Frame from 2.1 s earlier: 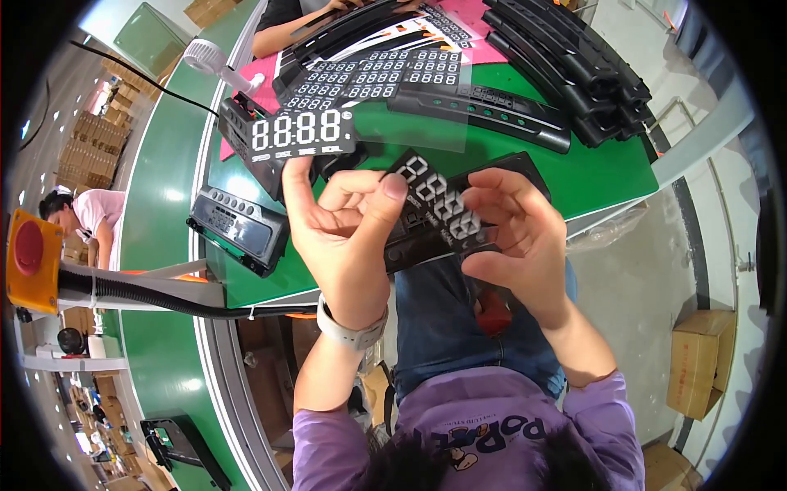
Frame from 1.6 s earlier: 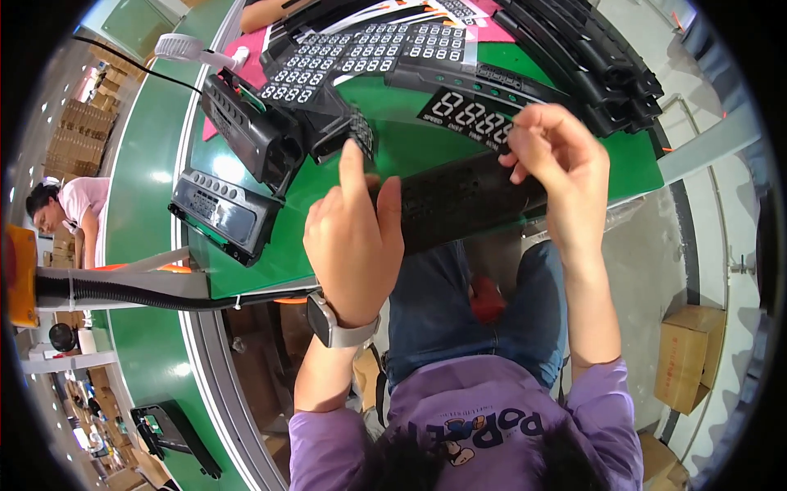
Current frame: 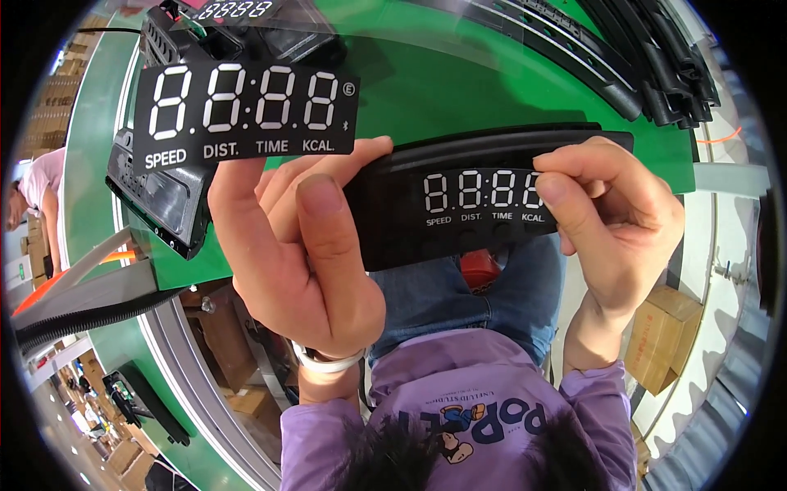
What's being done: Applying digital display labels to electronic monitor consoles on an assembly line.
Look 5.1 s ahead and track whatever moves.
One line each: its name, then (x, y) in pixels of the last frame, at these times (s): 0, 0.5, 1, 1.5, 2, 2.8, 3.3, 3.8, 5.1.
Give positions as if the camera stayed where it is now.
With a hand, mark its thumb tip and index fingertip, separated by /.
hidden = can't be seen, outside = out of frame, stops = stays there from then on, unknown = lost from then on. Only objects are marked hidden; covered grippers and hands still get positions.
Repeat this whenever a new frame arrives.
black 8888 display label: (246, 113) (248, 117) (261, 133) (255, 150) (258, 146) (258, 161) (251, 167) (275, 143) (272, 152)
pair of black console panels: (473, 199) (477, 194) (486, 193) (494, 189) (501, 190) (497, 192) (499, 183) (479, 195) (473, 204)
left hand: (299, 181)/(261, 115) (340, 176)/(255, 114) (397, 185)/(283, 120) (407, 186)/(263, 131) (407, 185)/(267, 134) (421, 205)/(273, 141) (423, 203)/(267, 138) (413, 192)/(344, 143) (276, 170)/(291, 171)
right hand: (545, 175)/(547, 155) (546, 176)/(546, 157) (535, 180)/(538, 164) (533, 178)/(535, 170) (532, 174)/(537, 161) (529, 195)/(562, 210) (531, 189)/(556, 192) (499, 217)/(550, 141) (451, 260)/(490, 217)

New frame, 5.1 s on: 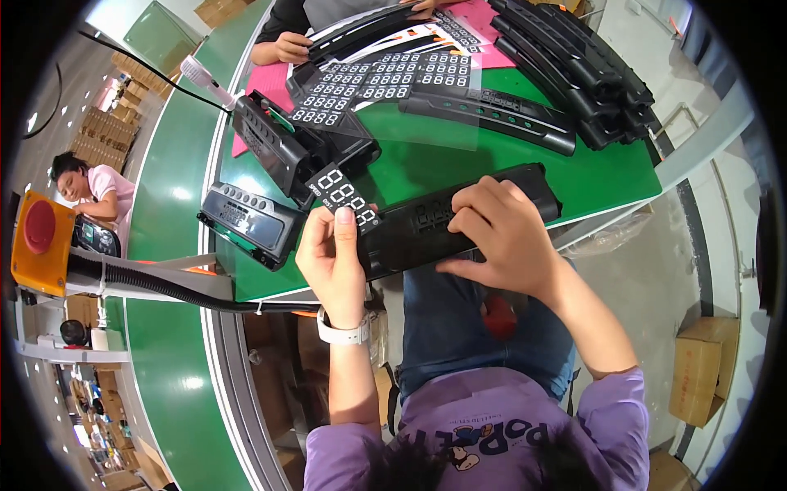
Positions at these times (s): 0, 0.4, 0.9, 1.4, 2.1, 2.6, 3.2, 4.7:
black 8888 display label: (344, 200) (389, 241) (456, 232) (484, 197) (433, 309) (436, 317) (440, 328) (495, 212)
pair of black console panels: (449, 223) (448, 214) (448, 214) (459, 230) stops
left hand: (346, 209)/(353, 212) (359, 235)/(377, 236) (465, 265)/(429, 211) (425, 269)/(398, 215) (425, 275)/(388, 227) (427, 271)/(391, 219) (427, 274)/(393, 221) (433, 274)/(405, 233)
right hand: (448, 270)/(463, 233) (453, 247)/(451, 215) (492, 247)/(492, 229) (518, 199)/(519, 196) (478, 288)/(482, 287) (460, 345)/(465, 349) (478, 322)/(482, 320) (530, 217)/(533, 207)

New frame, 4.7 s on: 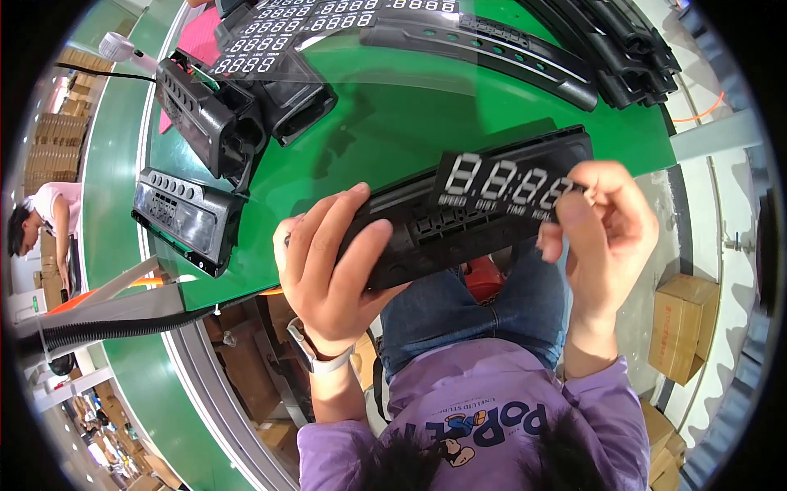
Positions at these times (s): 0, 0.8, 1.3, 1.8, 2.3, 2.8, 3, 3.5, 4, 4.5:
black 8888 display label: (507, 188) (479, 207) (462, 218) (466, 219) (463, 218) (463, 218) (458, 216) (454, 215) (450, 211) (452, 206)
left hand: (416, 264)/(375, 219) (412, 258)/(353, 202) (411, 262)/(354, 204) (415, 265)/(354, 208) (417, 262)/(353, 199) (396, 265)/(413, 225) (394, 263)/(418, 227) (400, 265)/(417, 225) (398, 267)/(414, 226) (409, 271)/(411, 221)
right hand: (556, 198)/(563, 186) (481, 345)/(486, 344) (507, 196)/(515, 193) (513, 202)/(520, 200) (509, 201)/(520, 202) (505, 201)/(520, 203) (503, 202)/(517, 204) (504, 192)/(512, 196) (498, 189)/(507, 195) (503, 183)/(534, 134)

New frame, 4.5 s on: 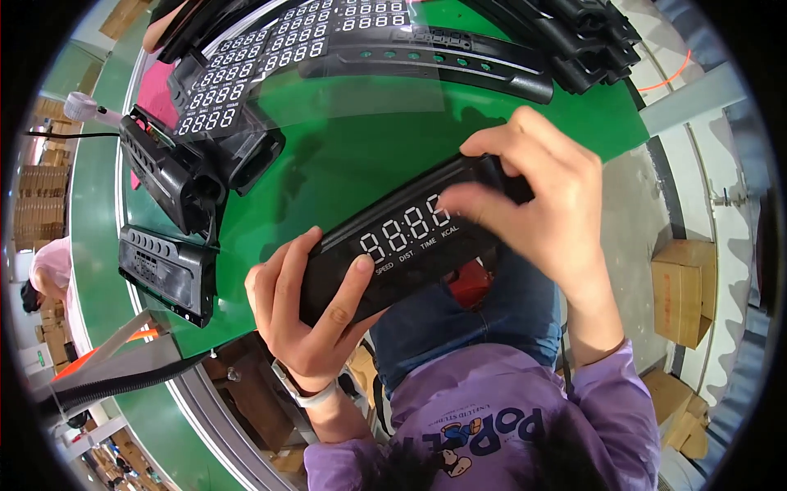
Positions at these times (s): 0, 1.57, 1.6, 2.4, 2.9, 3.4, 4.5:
black 8888 display label: (408, 233) (135, 277) (139, 271) (174, 82) (172, 95) stops
pair of black console panels: (412, 230) (172, 280) (176, 276) (200, 100) stops
clear sheet of display labels: (295, 59) (295, 59) (295, 59) outside (310, 13) outside (310, 21)
black console panel: (155, 169) (155, 169) (155, 169) (155, 169) (155, 169) (155, 169) (114, 185)
black console panel: (191, 163) hidden hidden hidden hidden hidden (174, 198)
left hand: (381, 299)/(369, 256) (162, 267)/(186, 238) (164, 264)/(187, 237) (184, 84)/(176, 96) (181, 108)/(173, 111) (175, 138)/(132, 176) (150, 168)/(154, 173)
right hand: (460, 199)/(483, 145) (379, 143)/(342, 86) (356, 134)/(312, 84) (415, 36)/(408, 24) (404, 41)/(396, 35) (409, 28)/(401, 19) (406, 46)/(401, 46)

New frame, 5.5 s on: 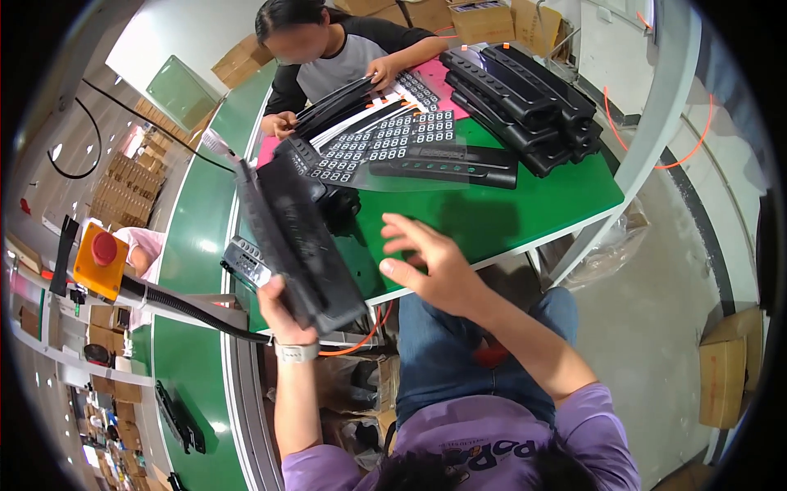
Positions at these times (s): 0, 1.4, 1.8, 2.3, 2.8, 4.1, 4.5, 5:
black console panel: (273, 245) (290, 241) (249, 254) stops
black console panel: (307, 243) (434, 242) (451, 230) (427, 235) (406, 238) (330, 263) (417, 344) (379, 264)
black console panel with green circuit board: hidden (399, 247) (403, 238) (420, 264) (400, 266) (406, 243) (406, 243) hidden
left hand: (275, 276)/(282, 256) (291, 269)/(297, 228) (248, 252)/(231, 249) (297, 255)/(272, 236) (377, 283)/(346, 219) (398, 320)/(340, 272) (396, 384)/(405, 339) (326, 275)/(311, 239)
right hand: (384, 268)/(388, 217) (436, 265)/(455, 204) (479, 276)/(460, 188) (454, 229)/(413, 208) (464, 252)/(442, 202) (393, 329)/(387, 257) (434, 344)/(389, 334) (443, 290)/(423, 229)

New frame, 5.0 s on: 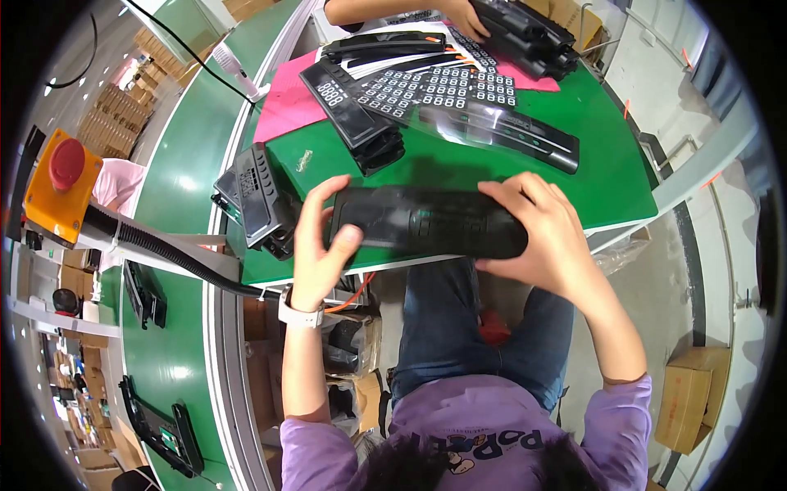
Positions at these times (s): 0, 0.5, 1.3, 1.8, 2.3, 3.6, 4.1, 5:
clear sheet of display labels: (430, 98) (430, 98) (430, 98) (470, 96) (501, 219) (609, 299) (605, 300) (616, 132)
black console panel: (428, 222) (435, 227) (455, 223) (464, 215) stops
left hand: (362, 227)/(343, 180) (396, 274)/(386, 200) (388, 273)/(380, 211) (370, 247)/(347, 181) (424, 183)/(443, 168) (589, 310)/(599, 272) (586, 301)/(592, 266) (581, 121)/(583, 83)
right hand: (492, 263)/(489, 192) (499, 260)/(479, 189) (541, 226)/(568, 173) (523, 130)/(516, 105) (577, 275)/(589, 233) (620, 325)/(618, 279) (630, 301)/(606, 312) (652, 305)/(632, 307)

